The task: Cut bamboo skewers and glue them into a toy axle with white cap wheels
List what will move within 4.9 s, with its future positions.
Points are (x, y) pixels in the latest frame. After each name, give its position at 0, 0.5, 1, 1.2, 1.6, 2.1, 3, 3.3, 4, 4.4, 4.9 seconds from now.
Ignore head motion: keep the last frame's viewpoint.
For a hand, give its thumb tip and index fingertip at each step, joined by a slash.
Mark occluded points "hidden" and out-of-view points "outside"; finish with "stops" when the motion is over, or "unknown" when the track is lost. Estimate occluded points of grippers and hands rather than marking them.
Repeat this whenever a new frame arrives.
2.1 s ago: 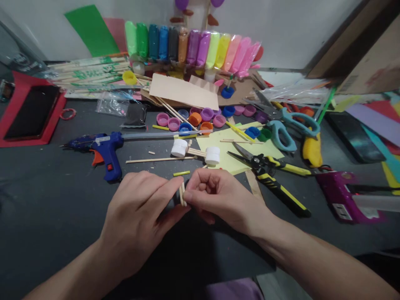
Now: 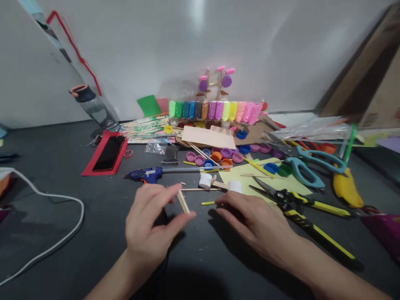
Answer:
blue hot glue gun: (147, 175) (147, 176) (172, 151) (250, 101) (269, 164) (245, 191) (248, 203) stops
bundle of short bamboo sticks: (183, 202) (133, 184) (138, 239) (158, 230) (186, 204) (188, 199) stops
left hand: (186, 204)/(184, 185) (144, 185)/(131, 165) (154, 229)/(149, 209) (172, 222)/(156, 205) (188, 206)/(188, 189) (188, 201)/(190, 185) (186, 203)/(188, 185) stops
right hand: (219, 209)/(219, 211) (146, 194)/(149, 188) (175, 160)/(184, 175) (259, 133)/(262, 152) (255, 189)/(257, 190) (245, 208)/(240, 214) (259, 209)/(238, 227) (260, 210)/(241, 232) (257, 214)/(238, 230) (258, 215)/(240, 230) (255, 213)/(242, 235)

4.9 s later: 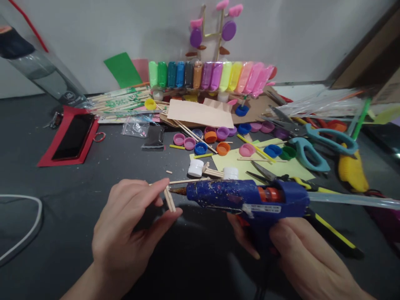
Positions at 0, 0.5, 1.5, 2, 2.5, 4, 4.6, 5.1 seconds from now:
blue hot glue gun: (252, 204) (250, 205) (246, 206) (247, 207) (247, 206) (247, 205) (248, 186) (141, 169)
bundle of short bamboo sticks: (169, 199) (168, 199) (166, 197) (165, 196) (164, 197) (160, 197) (143, 191) (128, 240)
left hand: (169, 203)/(172, 180) (167, 201)/(171, 178) (167, 200)/(168, 177) (168, 201)/(168, 177) (169, 202)/(167, 179) (166, 200)/(162, 178) (149, 193)/(138, 171) (137, 222)/(109, 209)
right hand: (260, 217)/(239, 240) (261, 217)/(241, 241) (260, 220)/(240, 237) (260, 221)/(247, 244) (261, 221)/(245, 241) (264, 218)/(246, 241) (263, 195)/(235, 224) (130, 186)/(141, 203)

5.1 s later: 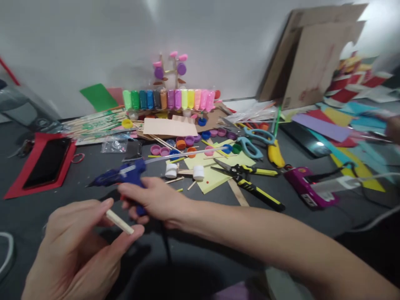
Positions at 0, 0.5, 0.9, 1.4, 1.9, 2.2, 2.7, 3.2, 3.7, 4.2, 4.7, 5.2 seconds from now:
blue hot glue gun: (125, 176) (105, 191) stops
bundle of short bamboo sticks: (120, 222) (134, 216) (164, 207) (174, 211) (178, 210) (180, 209) (179, 208) (179, 208) (179, 207) (180, 207) (179, 204) (168, 197)
single short bamboo stick: (191, 186) (189, 191) (187, 196) (184, 201) (183, 202) (182, 201) (181, 201) (180, 202) (180, 201) (182, 201) (185, 200) (180, 196)
left hand: (126, 215)/(106, 193) (142, 211)/(134, 191) (162, 209)/(162, 190) (172, 212)/(172, 197) (181, 214)/(179, 199) (183, 215)/(179, 199) (181, 213)/(178, 199) (180, 212)/(179, 198) (179, 211)/(178, 199) (179, 210)/(178, 199) (179, 208)/(177, 193) (169, 205)/(169, 185)
right hand: (117, 187)/(127, 199) (164, 194)/(163, 200) (195, 190)/(194, 193) (185, 209)/(189, 209) (179, 212)/(186, 208) (176, 209)/(186, 208) (178, 208)/(186, 208) (177, 203)/(187, 206) (179, 201)/(186, 205) (181, 198)/(188, 204) (216, 161)/(220, 172) (193, 235)/(180, 231)

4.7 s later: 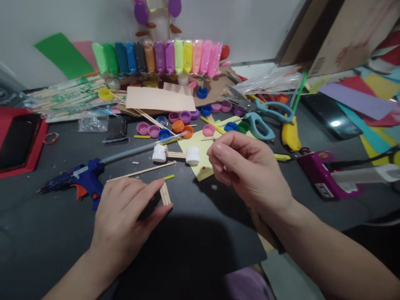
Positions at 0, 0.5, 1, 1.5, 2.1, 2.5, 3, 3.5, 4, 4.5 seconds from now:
bundle of short bamboo sticks: (165, 194) (143, 192) (128, 214) (156, 233) (177, 203) (186, 196) (212, 198) (211, 194) (225, 218) (207, 208)
single short bamboo stick: (168, 193) (147, 191) (132, 212) (160, 231) (180, 202) (188, 195) (214, 197) (211, 198) (227, 218) (210, 207)
left hand: (165, 199)/(163, 182) (146, 200)/(144, 176) (129, 219)/(127, 196) (156, 237)/(156, 214) (181, 210)/(179, 191) (184, 201)/(191, 186) (212, 205)/(210, 184) (201, 183)/(226, 192) (231, 232)/(229, 198) (200, 207)/(200, 192)
right hand: (211, 143)/(216, 158) (178, 232)/(163, 227) (169, 271)/(145, 230) (176, 270)/(156, 217) (208, 248)/(193, 203) (227, 199)/(214, 196) (224, 174)/(211, 180) (227, 213)/(237, 185) (234, 219)/(238, 195) (218, 222)/(201, 223)

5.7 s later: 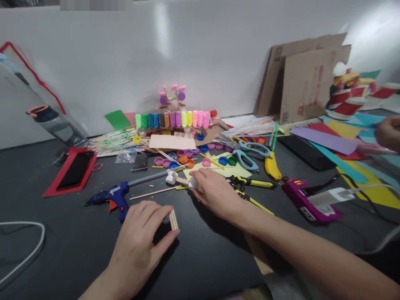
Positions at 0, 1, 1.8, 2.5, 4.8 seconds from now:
blue hot glue gun: (114, 197) (114, 197) (114, 197) (114, 197) (183, 122)
bundle of short bamboo sticks: (174, 220) (179, 212) (183, 202) (182, 201) (125, 231)
single short bamboo stick: (176, 219) (180, 211) (185, 203) (184, 201) (128, 232)
bamboo axle with white cap wheels: (182, 181) (178, 196) stops
left hand: (174, 226)/(174, 211) (177, 216)/(179, 203) (180, 206)/(187, 190) (183, 209)/(185, 220) (127, 239)/(134, 238)
right hand: (195, 187)/(192, 181) (183, 207)/(182, 210) (183, 191)/(186, 199) (186, 190)/(187, 198) (175, 163)/(177, 165)

